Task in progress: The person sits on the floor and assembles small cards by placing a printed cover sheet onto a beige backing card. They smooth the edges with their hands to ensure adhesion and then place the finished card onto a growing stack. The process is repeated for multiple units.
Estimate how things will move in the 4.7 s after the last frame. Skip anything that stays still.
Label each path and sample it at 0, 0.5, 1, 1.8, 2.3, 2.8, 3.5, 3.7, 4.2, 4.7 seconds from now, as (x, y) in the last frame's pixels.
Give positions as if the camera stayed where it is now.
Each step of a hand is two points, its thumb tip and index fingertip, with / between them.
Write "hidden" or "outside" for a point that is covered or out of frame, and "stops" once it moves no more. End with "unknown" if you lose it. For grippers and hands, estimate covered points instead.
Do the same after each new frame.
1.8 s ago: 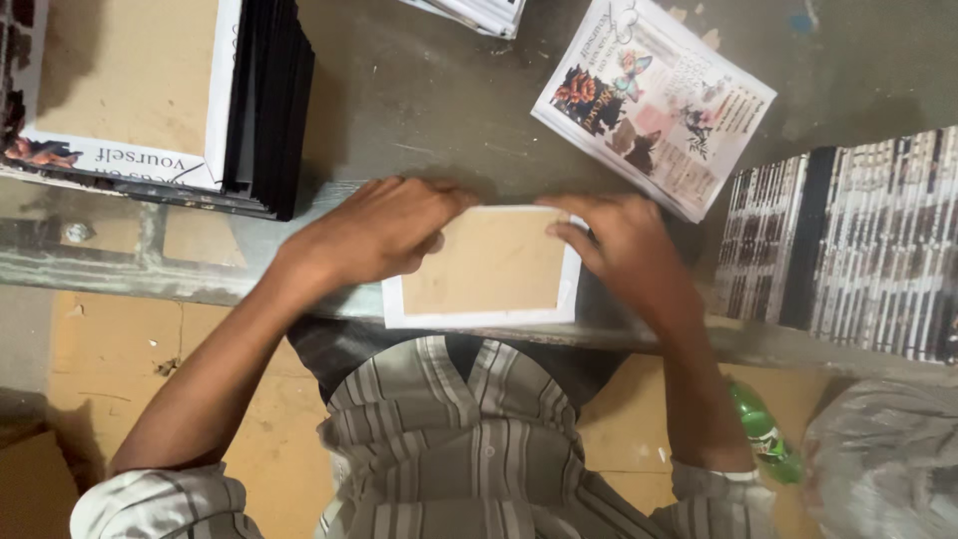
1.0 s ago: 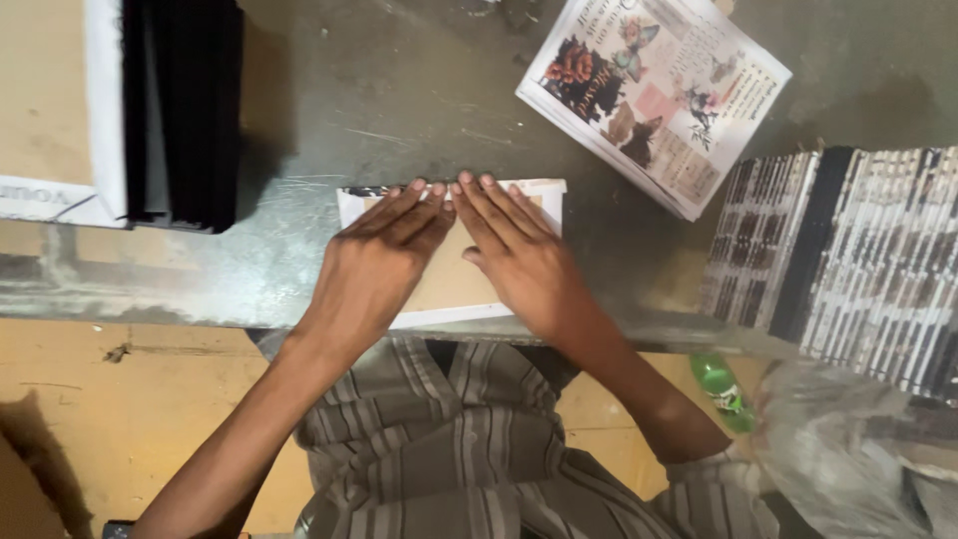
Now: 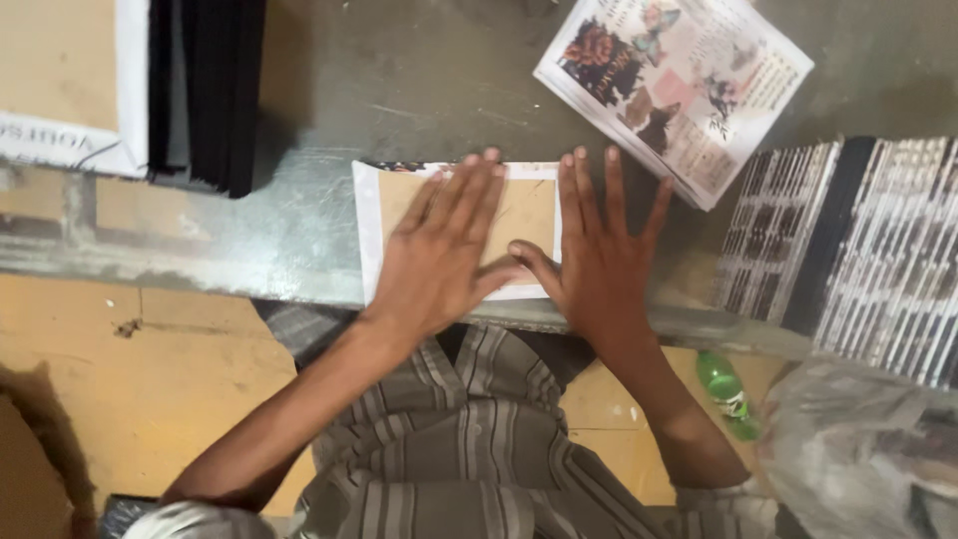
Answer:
beige card wrapped in a printed cover: (470, 231) (458, 236) (462, 244) (465, 236) (465, 244) (465, 230) (503, 203) (501, 209) (487, 209) (496, 206)
left hand: (531, 267)/(498, 168) (414, 235)/(355, 161) (448, 252)/(413, 158) (440, 241)/(396, 160) (445, 168)/(396, 165) (365, 154)/(376, 103) (434, 185)/(484, 131) (445, 201)/(478, 152) (395, 189)/(406, 136) (476, 163)/(425, 194)
right hand: (510, 246)/(572, 159) (515, 252)/(569, 177) (443, 286)/(484, 193) (447, 284)/(485, 198) (439, 289)/(545, 195) (545, 304)/(543, 289) (566, 198)/(548, 153) (558, 203)/(547, 175) (536, 249)/(605, 184) (492, 251)/(624, 168)

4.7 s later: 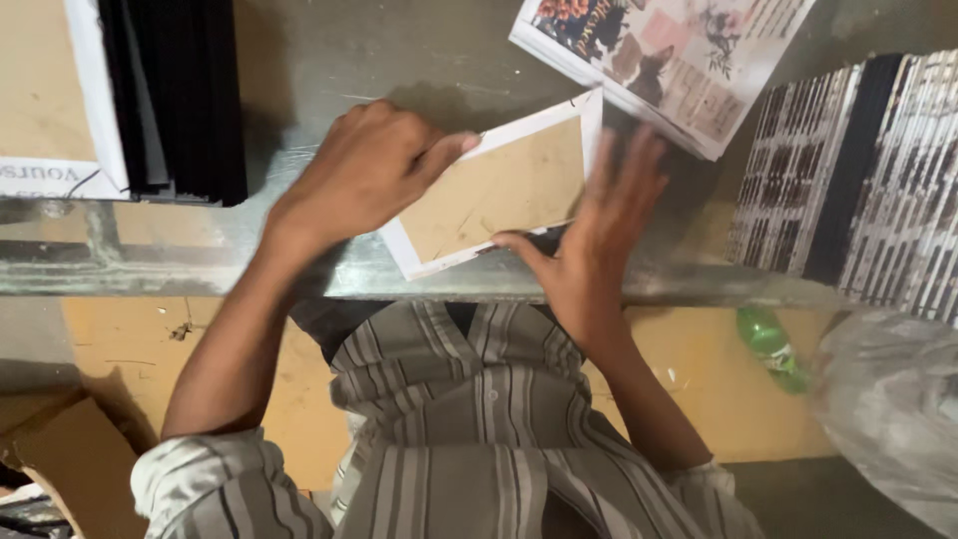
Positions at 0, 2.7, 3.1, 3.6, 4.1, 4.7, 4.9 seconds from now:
beige card wrapped in a printed cover: (488, 189) outside (473, 198) (502, 142) (528, 183) (526, 183) (514, 183)
left hand: (463, 148)/(418, 185) outside (363, 232)/(323, 163) (582, 312)/(581, 187) (523, 203)/(478, 79) (531, 215)/(493, 99) (561, 278)/(559, 163)
right hand: (492, 234)/(613, 134) (646, 147)/(651, 101) (563, 250)/(558, 217) (567, 242)/(563, 173) (581, 251)/(571, 194) (586, 245)/(576, 191) (588, 241)/(589, 188)

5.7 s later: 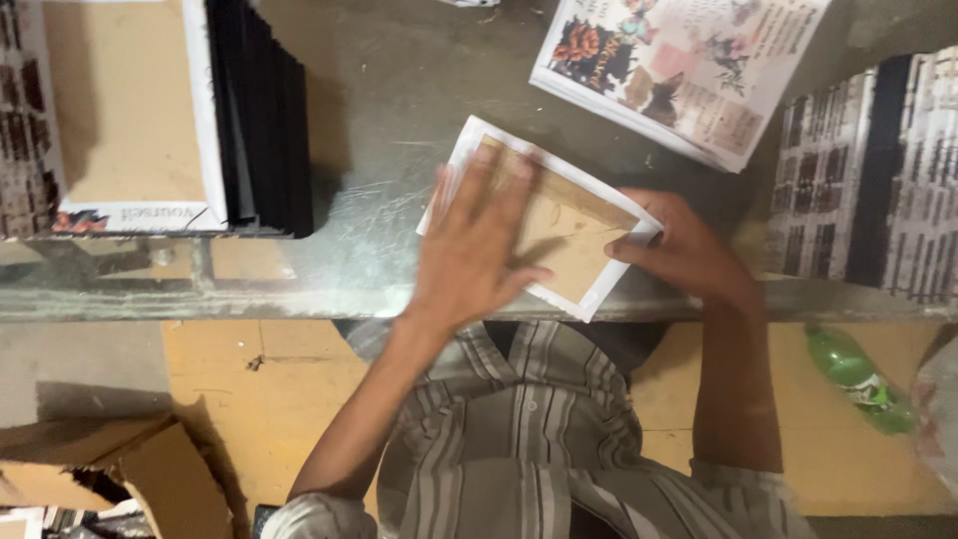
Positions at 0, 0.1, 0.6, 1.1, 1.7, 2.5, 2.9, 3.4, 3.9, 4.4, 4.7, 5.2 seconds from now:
beige card wrapped in a printed cover: (539, 219) (532, 218) (532, 223) (534, 223) (537, 234) (514, 226) (504, 231) (514, 243) (533, 230) (523, 243) (519, 243) (499, 262)
left hand: (548, 268)/(515, 163) (543, 254)/(509, 154) (575, 273)/(538, 167) (552, 260)/(511, 157) (511, 213)/(491, 98) (475, 219)/(501, 174) (440, 230)/(413, 176) (498, 179)/(456, 165) (482, 187)/(508, 189) (474, 144)/(503, 173) (487, 157)/(507, 161) (476, 206)/(489, 136)
right hand: (612, 252)/(604, 207) (608, 248)/(605, 201) (604, 253)/(600, 199) (602, 251)/(597, 198) (590, 246)/(588, 212) (544, 225)/(543, 173) (555, 247)/(614, 169) (495, 294)/(566, 181) (573, 232)/(585, 183) (607, 160)/(575, 171) (590, 167)/(573, 173) (543, 193)/(543, 179)

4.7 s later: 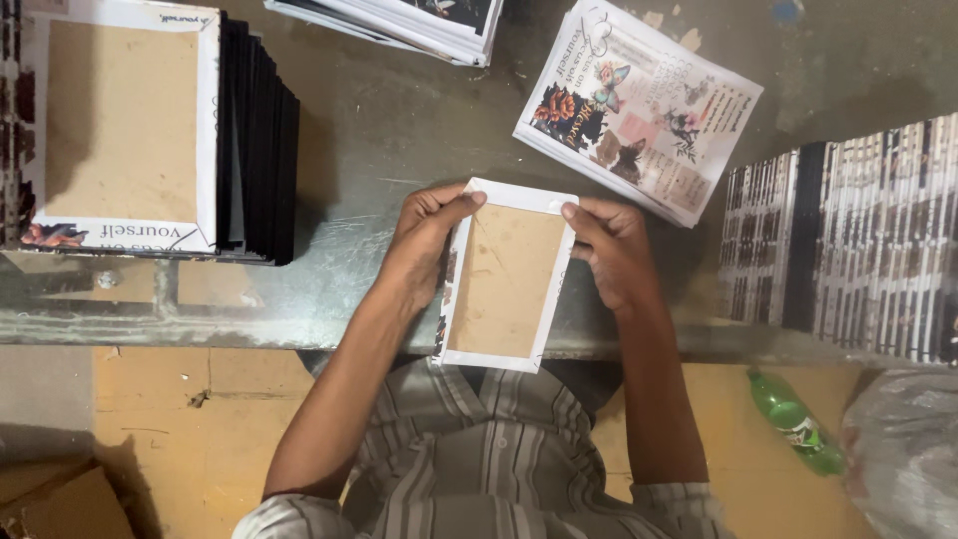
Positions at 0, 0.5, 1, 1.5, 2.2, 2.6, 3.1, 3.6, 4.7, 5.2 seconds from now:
beige card wrapped in a printed cover: (506, 277) (488, 295) (490, 300) (485, 302) (489, 317) (490, 310) (565, 337) hidden (537, 394) (528, 307)
left hand: (481, 197)/(499, 202) (470, 241)/(485, 179) (467, 247)/(488, 226) (453, 82)/(462, 80) (595, 214)/(628, 177) (561, 218)/(517, 218) (506, 288)/(527, 280) (515, 457)/(540, 383) (483, 396)/(502, 384) (489, 228)/(516, 252)
right hand: (572, 210)/(556, 215) (530, 232)/(531, 219) (501, 281)/(502, 221) (500, 286)/(500, 245) (497, 302)/(608, 225) (489, 349)/(571, 236) (627, 259)/(619, 233) (625, 326)/(615, 301) (578, 413)/(606, 397) (603, 252)/(582, 241)

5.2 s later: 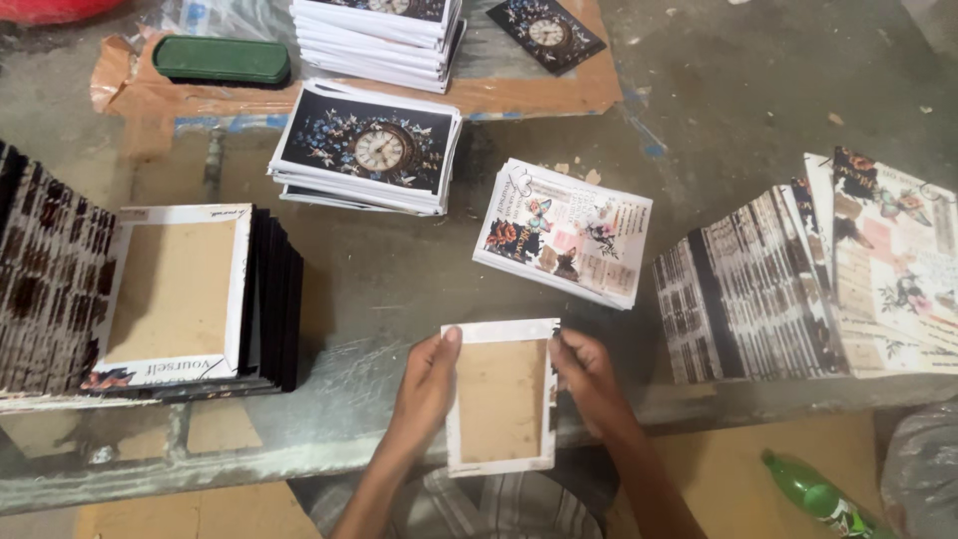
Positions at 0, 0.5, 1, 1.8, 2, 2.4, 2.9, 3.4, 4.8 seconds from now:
beige card wrapped in a printed cover: (500, 398) (490, 382) (488, 384) (487, 383) (487, 383) (487, 375) (483, 371) (474, 385) (459, 384)
left hand: (454, 334)/(481, 352) (440, 310)/(468, 326) (444, 310)/(440, 352) (448, 312)/(467, 316) (450, 310)/(466, 320) (455, 308)/(467, 310) (444, 323)/(461, 307) (436, 330)/(450, 307) (485, 278)/(501, 246)
right hand: (554, 342)/(538, 337) (544, 308)/(527, 324) (533, 320)/(527, 325) (530, 319)/(520, 323) (531, 320)/(518, 333) (534, 314)/(521, 325) (531, 314)/(525, 316) (506, 332)/(502, 312) (470, 367)/(479, 319)

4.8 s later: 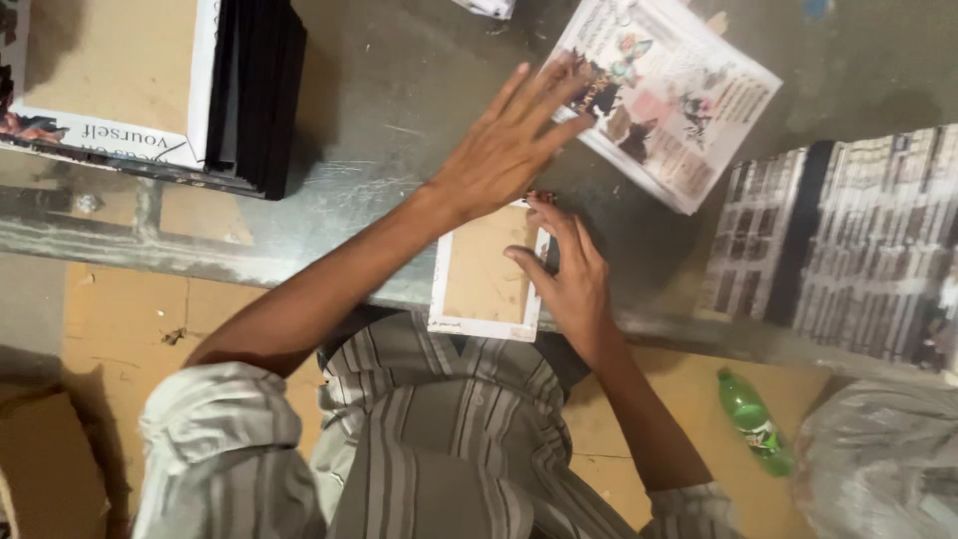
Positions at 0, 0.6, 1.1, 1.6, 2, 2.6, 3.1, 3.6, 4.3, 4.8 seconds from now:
beige card wrapped in a printed cover: (489, 269) (481, 267) (472, 283) (457, 213) (489, 232) (560, 210) outside (63, 16) hidden hidden
left hand: (551, 150)/(588, 112) (598, 153)/(638, 121) (533, 224)/(522, 201) (288, 137)/(334, 85) (373, 207)/(369, 130) (363, 246)/(357, 205) (126, 175)/(51, 127) (391, 165)/(381, 82) (685, 190)/(688, 185) (689, 187)/(694, 171)
right hand: (507, 254)/(534, 201) (500, 256)/(625, 194) (442, 338)/(553, 238) (535, 325)/(587, 238) (527, 282)/(568, 223) (570, 258)/(605, 208) (546, 259)/(571, 219) (554, 271)/(585, 239) (559, 266)/(579, 244) (564, 263)/(581, 242)

